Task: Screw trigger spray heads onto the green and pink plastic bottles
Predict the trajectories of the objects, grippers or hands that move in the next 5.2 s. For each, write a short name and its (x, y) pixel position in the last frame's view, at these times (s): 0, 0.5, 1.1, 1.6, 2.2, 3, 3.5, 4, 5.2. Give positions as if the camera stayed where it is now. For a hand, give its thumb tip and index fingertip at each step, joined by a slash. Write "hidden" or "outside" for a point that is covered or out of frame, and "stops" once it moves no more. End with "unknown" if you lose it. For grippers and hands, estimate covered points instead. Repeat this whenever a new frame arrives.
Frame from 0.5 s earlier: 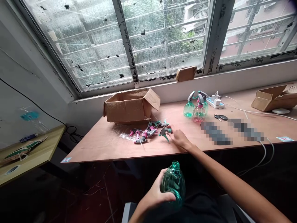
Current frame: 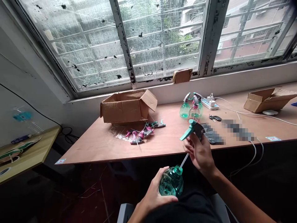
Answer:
green plastic bottle: (171, 182) (164, 178) (173, 178) (184, 178) (197, 166) (194, 161) (188, 158) (201, 182) (196, 164)
teal and grey spray head: (194, 129) (164, 150) (187, 141) (220, 129) (242, 119) (237, 119) (249, 127) (259, 158) (256, 138)
left hand: (179, 205)/(170, 168) (170, 190)/(162, 159) unknown
right hand: (187, 131)/(192, 141) (163, 154)/(160, 156) unknown

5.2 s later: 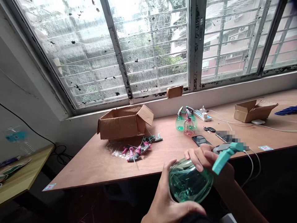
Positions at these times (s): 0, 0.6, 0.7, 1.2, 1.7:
green plastic bottle: (191, 180) (193, 187) (190, 182) (184, 174) (164, 165)
teal and grey spray head: (226, 152) (248, 175) (240, 169) (229, 161) (178, 139)
left hand: (210, 222)/(179, 162) (196, 215)/(186, 168) (195, 209)/(181, 164) (197, 202)/(173, 160) (150, 153)/(169, 153)
right hand: (205, 152)/(213, 167) (216, 174)/(218, 183) (208, 163)/(213, 178) (195, 151)/(205, 168) (167, 170)/(163, 149)

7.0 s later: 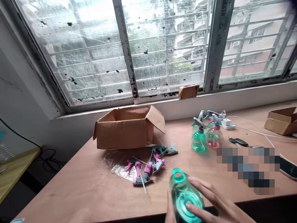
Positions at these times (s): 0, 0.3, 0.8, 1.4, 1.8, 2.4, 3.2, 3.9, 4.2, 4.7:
green plastic bottle: (187, 197) (168, 184) (180, 178) (176, 172) (181, 176) (186, 181) (189, 175) (192, 181) (191, 180) (193, 188)
teal and grey spray head: (169, 151) (169, 151) (189, 160) (260, 150) (234, 164) (221, 173) (221, 167) (228, 167) (221, 158) (228, 163)
left hand: (192, 212)/(180, 180) (180, 193)/(161, 173) (184, 187)/(173, 171) (160, 163)/(169, 164) (164, 164)/(172, 163) (169, 166)/(176, 166) (192, 189)/(178, 165) (182, 178)/(185, 170) (184, 185)/(181, 169) (173, 172)/(187, 180)
right hand: outside/(189, 202) (179, 163)/(173, 154) (191, 165)/(186, 160) (261, 146)/(259, 156) (234, 161)/(228, 168) (225, 174)/(217, 179) (222, 164)/(207, 154) (219, 166)/(207, 152) (215, 160)/(207, 144) (217, 163)/(202, 162)

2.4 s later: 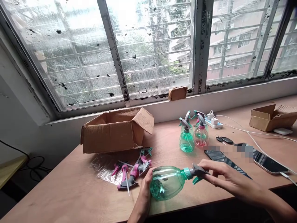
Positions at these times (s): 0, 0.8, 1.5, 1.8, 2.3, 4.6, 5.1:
green plastic bottle: (167, 183) (171, 177) (172, 183) (172, 182) (172, 189) (202, 206) (194, 193)
teal and grey spray head: (196, 172) (198, 166) (202, 166) (199, 157) (201, 162) hidden (214, 153)
left hand: (150, 169)/(160, 168) (171, 190)/(162, 167) (161, 180)/(168, 171) (164, 186)/(164, 170) (154, 175)/(170, 182) (204, 184)/(209, 181) outside/(180, 175)
right hand: (200, 174)/(195, 179) (199, 164)/(189, 155) (195, 166)/(187, 152) (192, 160)/(189, 145) (192, 163)/(182, 162) unknown

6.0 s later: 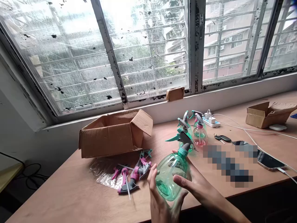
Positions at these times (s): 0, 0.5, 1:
green plastic bottle: (172, 176) (194, 160) (189, 152)
teal and grey spray head: (183, 139) (183, 134) (188, 132)
left hand: (181, 188)/(155, 171) (184, 199)/(177, 177) (189, 201)/(179, 181)
right hand: (174, 173)/(168, 152) (184, 152)/(186, 143) (185, 149)/(189, 138)

